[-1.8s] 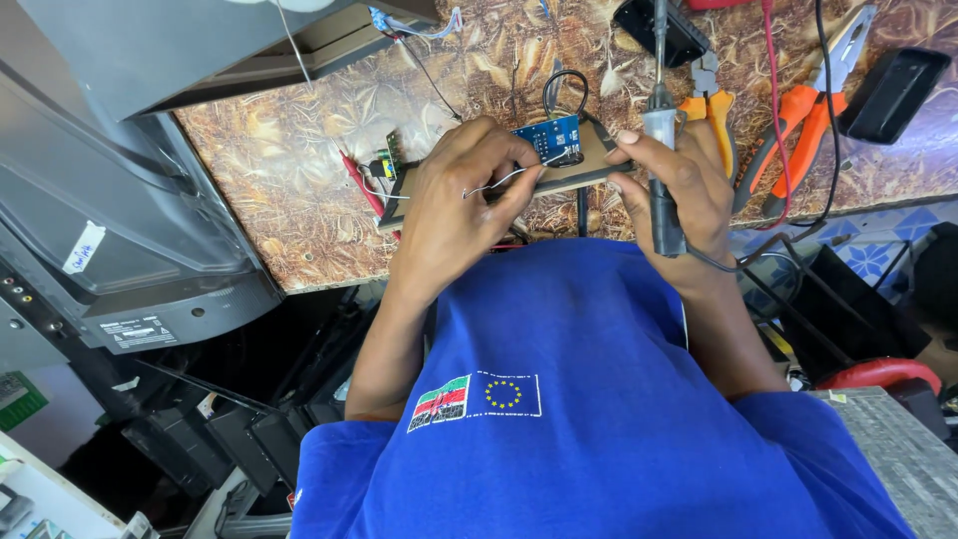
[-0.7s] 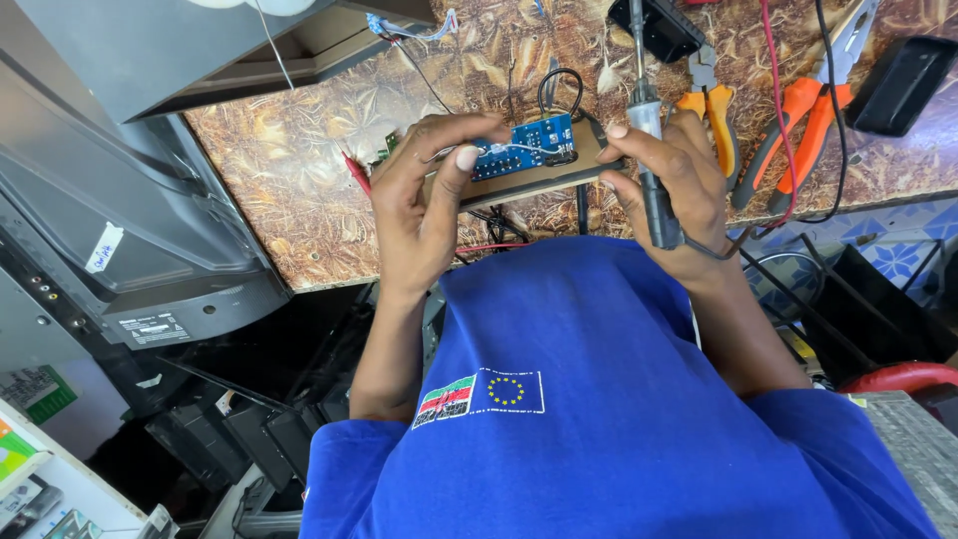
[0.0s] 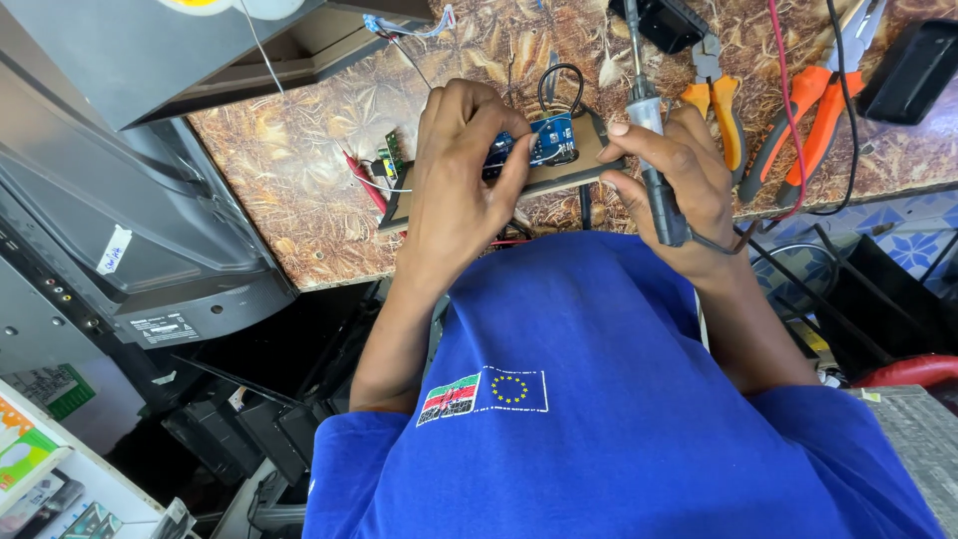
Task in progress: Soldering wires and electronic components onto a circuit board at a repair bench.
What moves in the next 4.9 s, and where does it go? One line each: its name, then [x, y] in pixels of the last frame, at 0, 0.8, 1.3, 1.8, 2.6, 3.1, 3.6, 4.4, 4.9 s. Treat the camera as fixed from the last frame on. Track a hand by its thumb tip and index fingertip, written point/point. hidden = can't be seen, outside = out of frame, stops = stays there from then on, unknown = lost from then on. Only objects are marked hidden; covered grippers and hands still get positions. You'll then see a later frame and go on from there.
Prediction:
soldering iron with dark handle: [645, 120] [740, 137] [717, 151] [714, 157] [710, 171] [707, 172] [706, 175] [706, 176] [719, 165]
left hand: [533, 134]/[521, 136] [533, 146]/[519, 145] stops
right hand: [596, 168]/[618, 128] [747, 173]/[749, 129] [743, 144]/[744, 135] [739, 149]/[735, 144] [729, 175]/[714, 165] [726, 177]/[714, 166] [726, 178]/[713, 166] [724, 178]/[710, 168] [746, 165]/[731, 154]

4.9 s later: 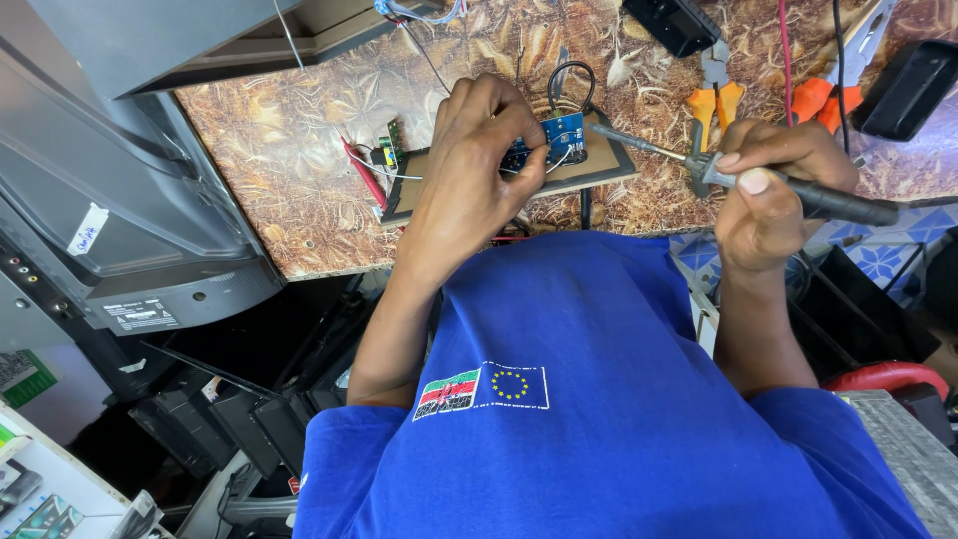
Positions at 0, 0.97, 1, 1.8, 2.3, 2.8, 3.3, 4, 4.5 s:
soldering iron with dark handle: [724, 171] [723, 171] [722, 171] [713, 184] [705, 189] [707, 191] [660, 151] [530, 159] [493, 142]
brown panel with blue circuit board: [530, 162] [529, 161] [529, 161] [529, 162] [529, 164] [530, 162] [524, 161] [422, 193] [361, 174]
thin white wire: [548, 144] [548, 140] [548, 140] [548, 139] [548, 140] [549, 138] [536, 135] [421, 160] [375, 145]
left hand: [542, 149]/[535, 146] [544, 143]/[536, 139] [544, 142]/[536, 138] [544, 143]/[536, 139] [544, 142]/[536, 138] [542, 143]/[529, 141] [530, 139]/[516, 139] [413, 162]/[405, 164] [370, 145]/[351, 151]
right hand: [752, 171]/[736, 160] [751, 167]/[735, 157] [752, 167]/[734, 157] [739, 183]/[724, 169] [723, 193]/[706, 178] [720, 195]/[708, 184] [614, 180]/[636, 159] [500, 184]/[506, 171] [461, 158]/[461, 151]

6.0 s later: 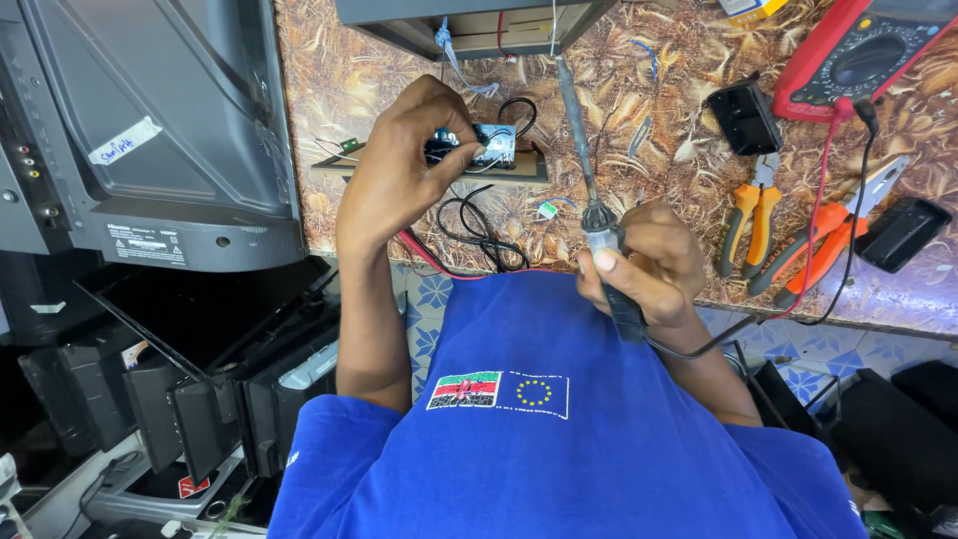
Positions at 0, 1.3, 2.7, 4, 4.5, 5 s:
soldering iron with dark handle: [603, 244] [641, 261] [617, 196] [610, 203] [609, 203] [604, 209]
right hand: [583, 247]/[603, 255] [597, 267]/[642, 276] [636, 196]/[643, 188] [627, 209]/[638, 201] [625, 209]/[637, 200] [616, 219]/[627, 206]

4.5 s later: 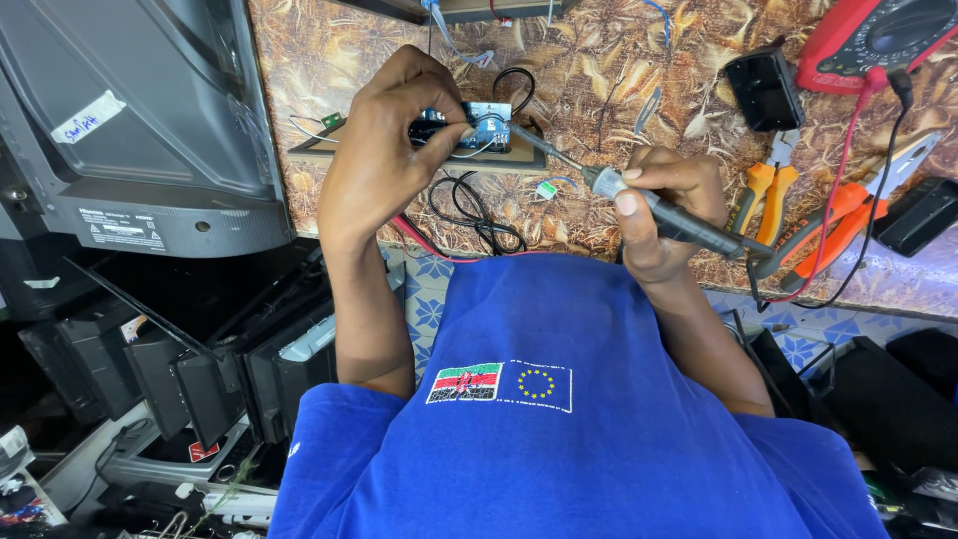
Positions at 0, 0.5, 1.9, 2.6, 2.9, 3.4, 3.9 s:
soldering iron with dark handle: [611, 186] [605, 193] [631, 194] [637, 195] [650, 194] [633, 190] [616, 185]
right hand: [628, 193]/[642, 182] [618, 204]/[631, 189] [647, 202]/[658, 192] [655, 203]/[663, 191] [668, 203]/[680, 193] [649, 199]/[659, 186] [630, 195]/[640, 180]

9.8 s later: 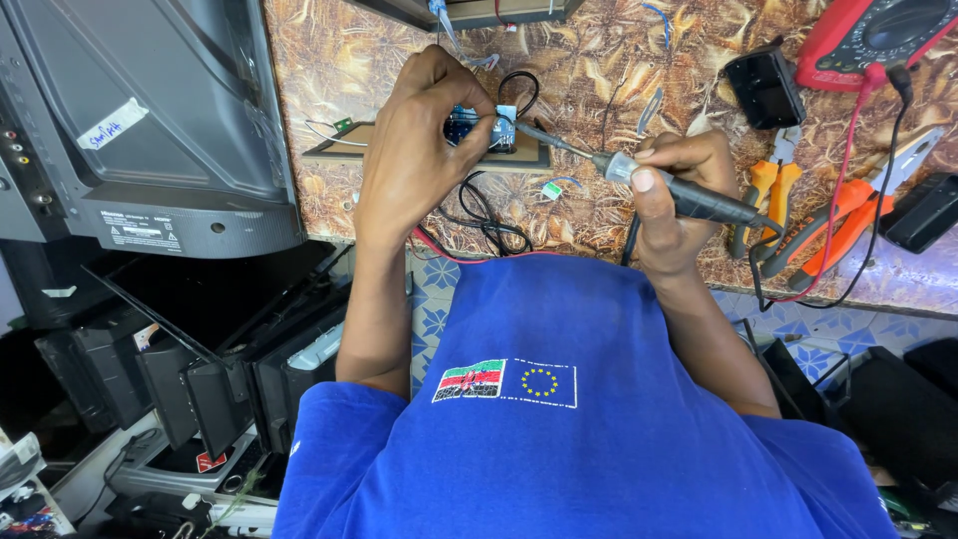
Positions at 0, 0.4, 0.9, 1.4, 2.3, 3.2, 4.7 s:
soldering iron with dark handle: [623, 169] [623, 170] [623, 171] [650, 166] [666, 168] [664, 173] [942, 186]
right hand: [646, 170]/[650, 160] [645, 171]/[649, 161] [645, 173]/[649, 163] [674, 169]/[684, 157] [693, 172]/[697, 159] [691, 168]/[701, 162] outside

